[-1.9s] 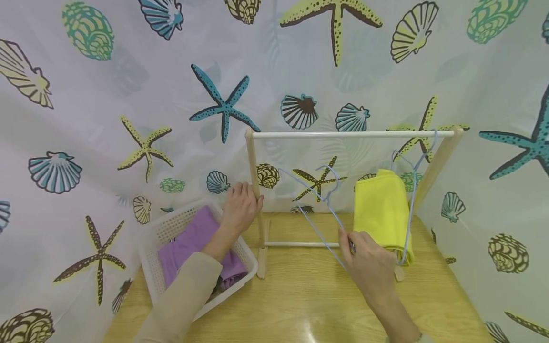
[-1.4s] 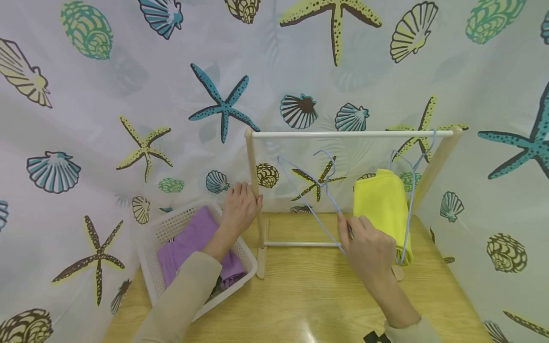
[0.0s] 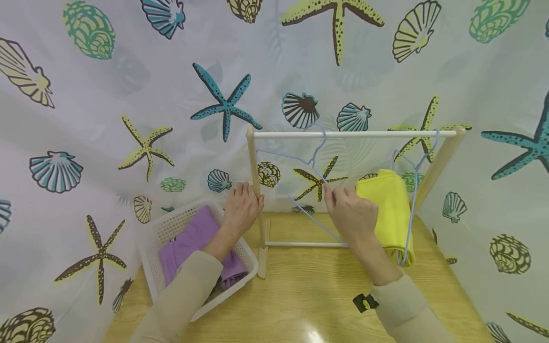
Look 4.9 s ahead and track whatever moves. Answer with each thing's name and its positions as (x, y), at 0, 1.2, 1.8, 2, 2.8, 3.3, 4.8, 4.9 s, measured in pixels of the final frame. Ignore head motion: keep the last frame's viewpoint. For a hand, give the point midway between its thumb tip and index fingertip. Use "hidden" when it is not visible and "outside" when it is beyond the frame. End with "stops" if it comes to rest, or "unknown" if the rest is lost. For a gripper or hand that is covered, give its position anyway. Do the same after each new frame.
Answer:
folded yellow cloth: (386, 212) (386, 212) (386, 212) (386, 212) (386, 212) (380, 215) (395, 224) (396, 227)
right hand: (334, 196) (337, 189) (386, 182) (398, 185) (401, 203) (409, 209) (445, 207) (446, 209)

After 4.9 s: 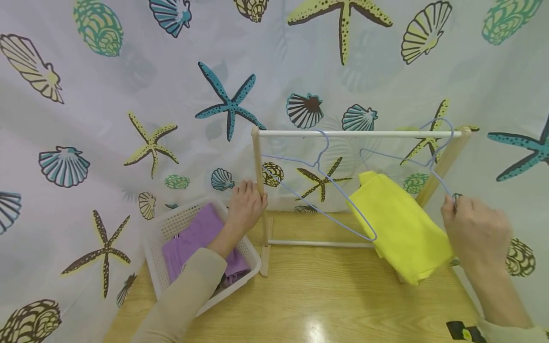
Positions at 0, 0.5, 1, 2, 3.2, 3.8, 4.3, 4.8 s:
blue wire hanger: (423, 178) (419, 193) (400, 210) (384, 225) (376, 227) stops
folded yellow cloth: (400, 227) (394, 241) (380, 259) (362, 267) (354, 265) (354, 267) (350, 269) (344, 262)
left hand: (262, 192) (262, 192) (262, 192) (301, 228) (339, 250) (340, 251) (339, 250) (333, 244)
right hand: (451, 210) (446, 228) (425, 242) (400, 257) (388, 259) (391, 260) (396, 263) (391, 261)

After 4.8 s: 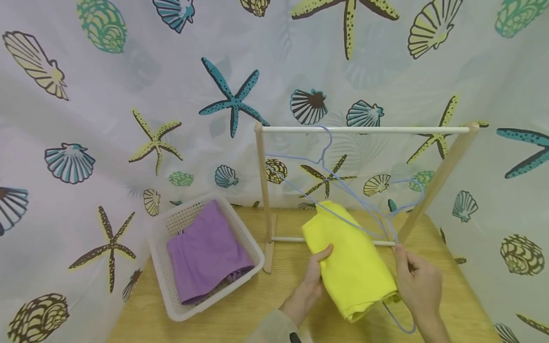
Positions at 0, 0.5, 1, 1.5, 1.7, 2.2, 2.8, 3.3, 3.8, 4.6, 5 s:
blue wire hanger: (383, 228) (383, 229) (381, 228) (389, 227) (389, 226) (378, 226) (374, 225) (378, 223) (398, 218) (408, 214) (410, 216)
folded yellow cloth: (348, 260) (347, 257) (345, 257) (344, 263) (344, 267) (345, 271) (342, 277) (329, 280) (305, 282) (268, 276) (240, 265)
left hand: (337, 242) (333, 238) (327, 239) (320, 247) (319, 252) (320, 252) (326, 253) (317, 255) (300, 267) (250, 300) (231, 271)
right hand: (396, 260) (397, 261) (399, 262) (401, 257) (398, 254) (388, 249) (387, 249) (393, 239) (413, 238) (425, 240) (428, 243)

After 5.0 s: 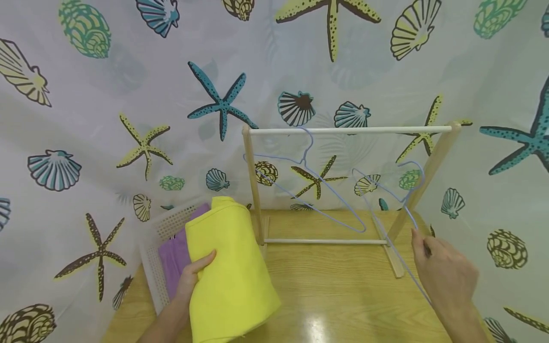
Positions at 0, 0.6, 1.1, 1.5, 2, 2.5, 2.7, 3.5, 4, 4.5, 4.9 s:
folded yellow cloth: (230, 269) (193, 250) (187, 239) (194, 233) (202, 234) (198, 243) (195, 249) (196, 253) (197, 256) stops
left hand: (220, 275) (188, 231) (182, 222) (189, 217) (195, 218) (188, 228) (184, 232) (183, 239) (174, 227) (207, 220) (215, 232)
right hand: (415, 242) (414, 242) (413, 243) (414, 244) (414, 246) (413, 249) (414, 248) (416, 251) stops

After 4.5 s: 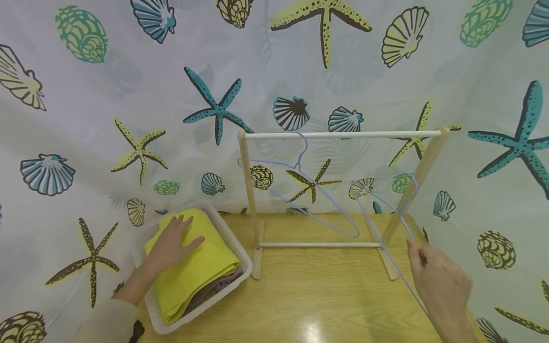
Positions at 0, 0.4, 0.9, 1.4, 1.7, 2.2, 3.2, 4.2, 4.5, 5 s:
left hand: (202, 224) (211, 236) (213, 240) (218, 245) (218, 245) (208, 245) (201, 269) (217, 235) (226, 236) (228, 242)
right hand: (412, 255) (410, 254) (402, 253) (401, 252) (399, 251) (403, 253) (402, 255) (401, 254) (400, 255) (396, 253)

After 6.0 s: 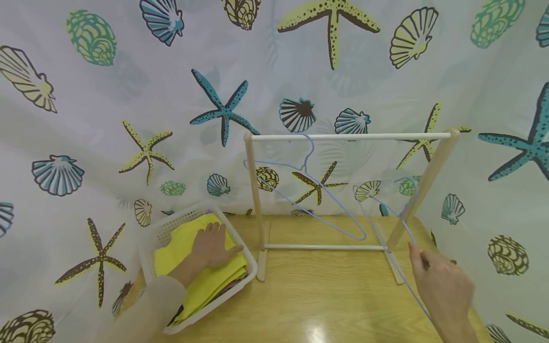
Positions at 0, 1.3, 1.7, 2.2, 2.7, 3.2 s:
blue wire hanger: (395, 227) (393, 221) (394, 212) (396, 195) (395, 182) (393, 184)
left hand: (237, 233) (257, 201) stops
right hand: (410, 255) (407, 244) (411, 234) (414, 218) (416, 205) (412, 202)

